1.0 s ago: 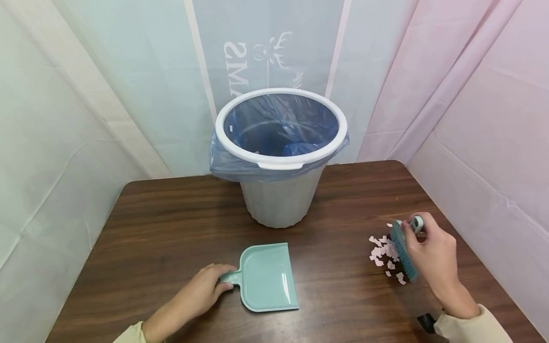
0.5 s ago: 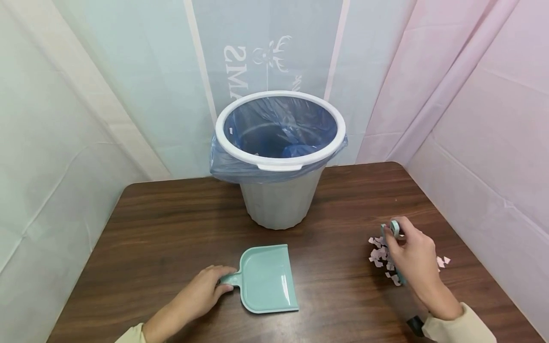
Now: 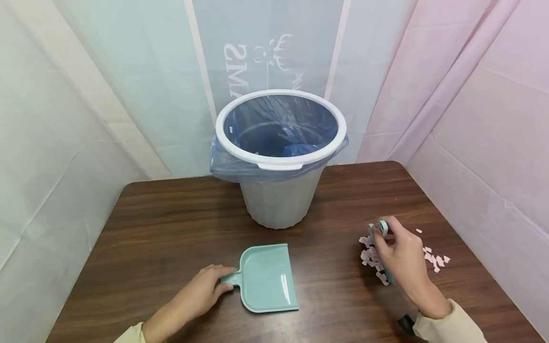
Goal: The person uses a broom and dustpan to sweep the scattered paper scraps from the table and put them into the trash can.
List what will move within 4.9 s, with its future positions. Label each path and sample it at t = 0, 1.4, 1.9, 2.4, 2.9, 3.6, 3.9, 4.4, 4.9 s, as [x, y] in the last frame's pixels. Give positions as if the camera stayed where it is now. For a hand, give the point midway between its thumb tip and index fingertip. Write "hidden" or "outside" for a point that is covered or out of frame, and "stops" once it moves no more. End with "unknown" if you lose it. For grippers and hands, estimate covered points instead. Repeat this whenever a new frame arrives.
teal hand brush: [379, 250] [356, 253] [339, 254] [341, 243] [334, 224] [331, 227] [333, 238] [335, 245] [346, 271]
pile of pink paper scraps: [371, 256] [345, 260] [328, 262] [325, 262] [325, 261] [325, 261] [326, 262] [327, 269] [324, 264]
right hand: [381, 229] [356, 233] [341, 236] [348, 223] [340, 223] [340, 228] [348, 237] [352, 241] [359, 254]

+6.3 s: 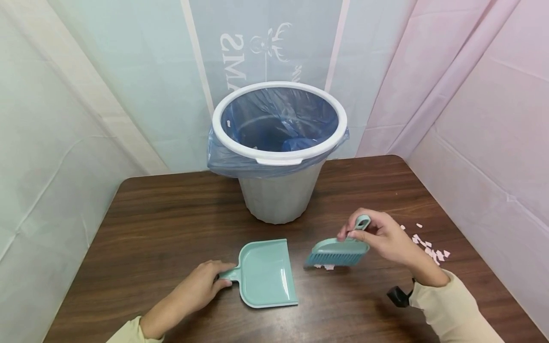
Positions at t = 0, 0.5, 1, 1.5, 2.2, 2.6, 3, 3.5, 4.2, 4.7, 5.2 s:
teal hand brush: [339, 250] [353, 235] [360, 243] [350, 251] [323, 254] [308, 257] [300, 261] [290, 260] [306, 250] [322, 256] [308, 272]
pile of pink paper scraps: [325, 266] [325, 266] [325, 266] [325, 266] [314, 261] [299, 266] [287, 268] [275, 271] [274, 272] stops
right hand: [354, 236] [365, 220] [359, 229] [348, 233] [319, 241] [303, 242] [299, 243] [296, 240] [315, 229] [321, 235] [307, 245]

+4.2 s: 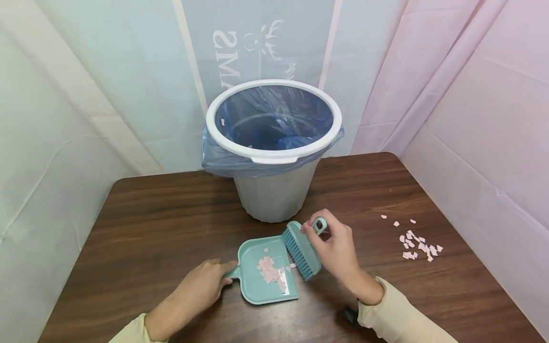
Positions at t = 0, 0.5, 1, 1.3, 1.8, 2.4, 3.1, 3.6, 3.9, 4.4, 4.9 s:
teal dustpan: [265, 270] [264, 269] [262, 268] [262, 268] [262, 268] [261, 269] [258, 265] [240, 251] [225, 242] [194, 220] [153, 186]
teal hand brush: [302, 249] [318, 254] [304, 271] [300, 265] [314, 255] [349, 247] [371, 245] stops
pile of pink paper scraps: [270, 271] [270, 271] [267, 269] [268, 270] [268, 270] [268, 269] [264, 267] [249, 253] [233, 244] [203, 221] [165, 185]
left hand: [237, 276] [235, 276] [233, 275] [233, 275] [234, 275] [234, 276] [229, 274] [209, 265] [193, 257] [158, 238] [114, 204]
right hand: [311, 227] [317, 233] [304, 244] [308, 238] [322, 231] [367, 221] [391, 217] stops

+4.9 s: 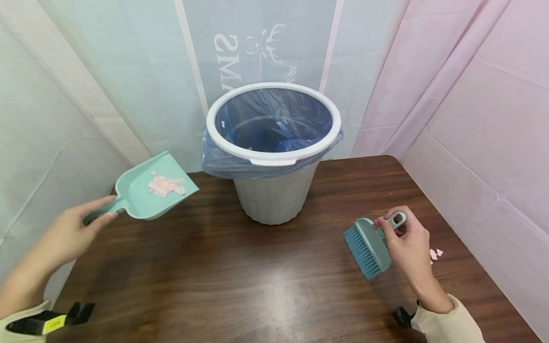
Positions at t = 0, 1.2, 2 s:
teal dustpan: [154, 187] [152, 113] [211, 84]
pile of pink paper scraps: [166, 186] [166, 113] [225, 105]
left hand: [115, 204] [104, 123] [169, 79]

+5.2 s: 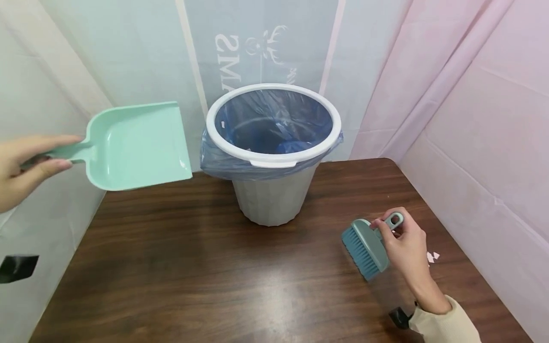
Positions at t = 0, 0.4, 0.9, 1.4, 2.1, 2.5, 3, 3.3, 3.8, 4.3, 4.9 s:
teal dustpan: [138, 147] [143, 193] [171, 237] [194, 265] [232, 274] [238, 274] [242, 275] [246, 274] stops
teal hand brush: [368, 247] [367, 246] [368, 246] [368, 246] [368, 246] [367, 246] [367, 246] [366, 245] [384, 237] [434, 234] [439, 240]
left hand: [72, 144] [85, 194] [123, 247] [154, 271] [198, 278] [206, 277] [212, 277] [215, 276] stops
right hand: [387, 221] [386, 222] [387, 221] [387, 222] [387, 221] [386, 221] [386, 220] [386, 220] [409, 211] [463, 210] [458, 214]

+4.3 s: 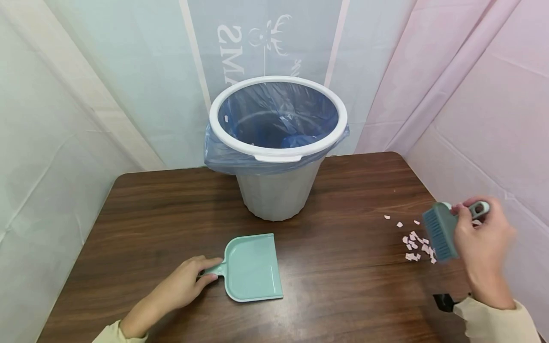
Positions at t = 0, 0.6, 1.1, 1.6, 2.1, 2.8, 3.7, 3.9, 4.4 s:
teal hand brush: [443, 231] [448, 236] [432, 231] [418, 231] [408, 231] [397, 228] [365, 248] [360, 250] [348, 252]
pile of pink paper scraps: [418, 246] [418, 246] [417, 247] [408, 245] [397, 243] [394, 243] [360, 263] [354, 265] [339, 269]
right hand: [474, 205] [468, 210] [447, 205] [434, 207] [423, 204] [406, 212] [370, 236] [367, 235] [355, 234]

